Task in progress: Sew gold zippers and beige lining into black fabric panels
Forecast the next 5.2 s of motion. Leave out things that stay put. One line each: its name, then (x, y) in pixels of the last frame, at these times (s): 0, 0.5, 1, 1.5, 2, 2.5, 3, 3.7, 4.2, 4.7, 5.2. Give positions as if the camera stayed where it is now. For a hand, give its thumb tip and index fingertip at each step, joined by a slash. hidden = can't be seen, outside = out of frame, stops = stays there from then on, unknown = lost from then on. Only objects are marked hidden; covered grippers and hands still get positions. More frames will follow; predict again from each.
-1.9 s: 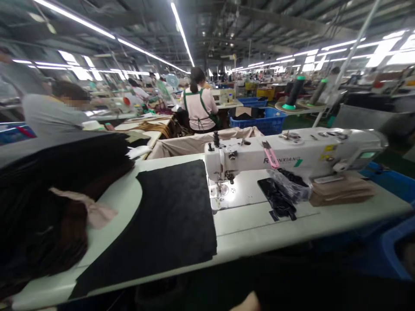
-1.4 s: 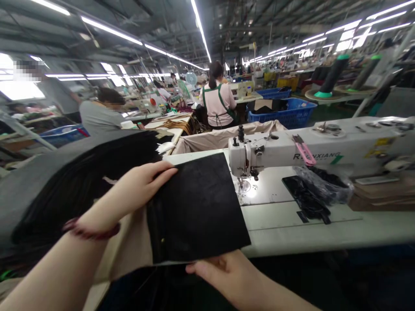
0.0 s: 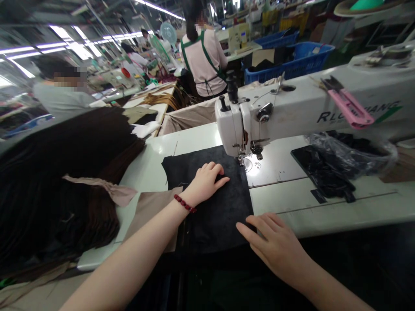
large black fabric panel: (204, 216) (204, 223) (205, 228) (207, 228) (207, 229) (211, 224) (212, 223) (211, 220) (207, 214) (206, 211) (207, 210)
black pocket piece with gold zipper and beige lining: (188, 216) (193, 209) (190, 212) (191, 212) (190, 211) (193, 203) (193, 202) (192, 198) (196, 197) stops
left hand: (227, 180)/(222, 177) (235, 173)/(231, 174) (236, 175)/(229, 175) (236, 175)/(232, 174) (231, 188)/(244, 183) (231, 179)/(243, 174) (231, 178)/(243, 174) (230, 174)/(242, 171) (234, 226)/(247, 213) (237, 222)/(247, 213) (237, 202)/(248, 192)
right hand: (252, 238)/(237, 226) (253, 239)/(240, 224) (255, 244)/(240, 231) (254, 244)/(239, 231) (253, 239)/(239, 228) (254, 221)/(240, 216) (255, 220)/(240, 215) (251, 218)/(239, 210) (271, 243)/(256, 228) (261, 242)/(251, 228) (260, 241)/(251, 219)

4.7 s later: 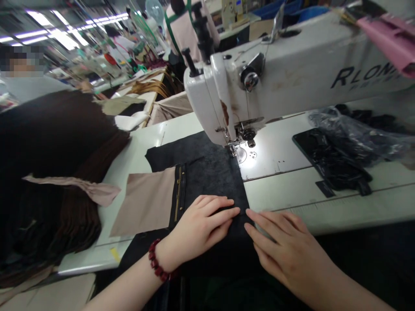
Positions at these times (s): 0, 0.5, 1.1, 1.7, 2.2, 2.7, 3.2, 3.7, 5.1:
large black fabric panel: (196, 207) (198, 207) (197, 213) (199, 191) (193, 174) (193, 168) (191, 168) (214, 217) (211, 216)
black pocket piece with gold zipper and beige lining: (180, 195) (180, 192) (175, 182) (177, 161) (176, 152) (177, 148) (175, 151) (201, 225) (210, 225)
left hand: (228, 221)/(240, 211) (228, 198)/(241, 186) (224, 188)/(238, 179) (220, 166)/(232, 160) (218, 168)/(231, 161) (216, 165)/(229, 157) (217, 168)/(229, 159) (226, 178)/(235, 161) (210, 265)/(235, 243)
right hand: (256, 244)/(244, 228) (254, 244)/(244, 219) (249, 223)/(238, 207) (240, 193)/(231, 182) (238, 177)/(229, 167) (238, 175)/(229, 166) (242, 174)/(234, 168) (253, 179)/(243, 167) outside/(407, 235)

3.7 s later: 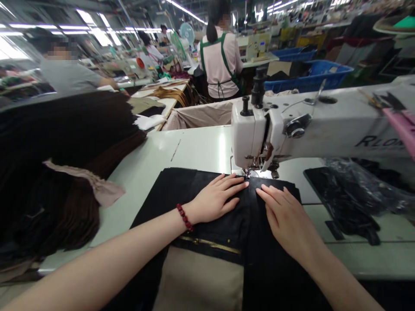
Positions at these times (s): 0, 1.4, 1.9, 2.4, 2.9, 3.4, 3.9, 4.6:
large black fabric panel: (217, 238) (215, 236) (213, 227) (210, 219) (212, 216) (236, 196) (224, 224) (225, 224)
black pocket piece with gold zipper and beige lining: (207, 244) (217, 247) (219, 246) (220, 246) (215, 254) (203, 252) (220, 264) (223, 265)
beige rectangular piece: hidden hidden outside outside hidden (229, 250) (263, 269) hidden
left hand: (238, 199)/(249, 184) (211, 293)/(242, 272) unknown
right hand: (265, 206)/(256, 191) outside outside outside unknown

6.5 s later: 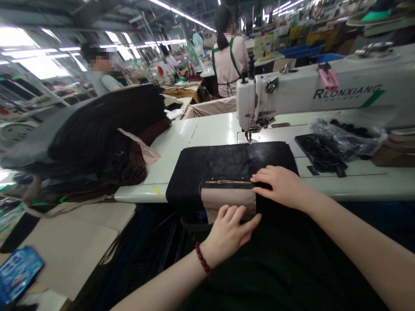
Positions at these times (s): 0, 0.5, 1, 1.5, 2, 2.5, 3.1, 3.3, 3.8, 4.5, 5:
left hand: (249, 225)/(257, 213) (255, 232)/(261, 220) (211, 203)/(225, 198) (241, 194)/(251, 182) (239, 198)/(251, 182) (240, 202)/(252, 184) (215, 178)/(218, 163) (213, 179)/(214, 162) (215, 180)/(214, 165) (246, 163)/(258, 168) (238, 170)/(254, 172)
right hand: (256, 187)/(252, 182) (256, 180)/(255, 182) (257, 180)/(255, 181) (263, 193)/(254, 181) (267, 192)/(256, 183) stops

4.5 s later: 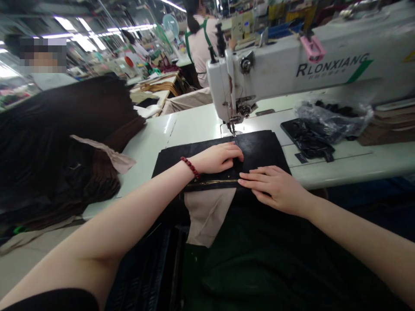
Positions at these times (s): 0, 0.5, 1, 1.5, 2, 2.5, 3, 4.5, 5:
left hand: (231, 159)/(244, 163) (223, 168)/(240, 168) (228, 175)/(240, 170) (231, 170)/(241, 168) (231, 167)/(242, 170) (224, 176)/(238, 174) (235, 165)/(242, 163) (227, 161)/(228, 164) (223, 173)/(239, 172)

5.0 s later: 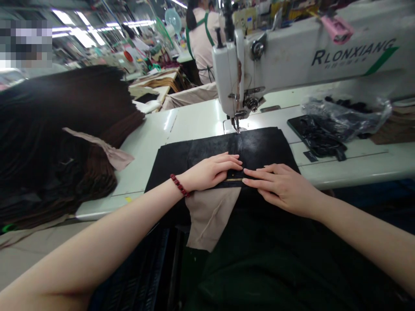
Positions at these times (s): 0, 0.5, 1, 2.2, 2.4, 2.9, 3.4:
left hand: (227, 171)/(244, 170) (245, 167)/(241, 165) (242, 169)/(246, 151) (240, 160)/(240, 147) (240, 159)/(240, 146) (227, 168)/(244, 164) (226, 169)/(242, 168)

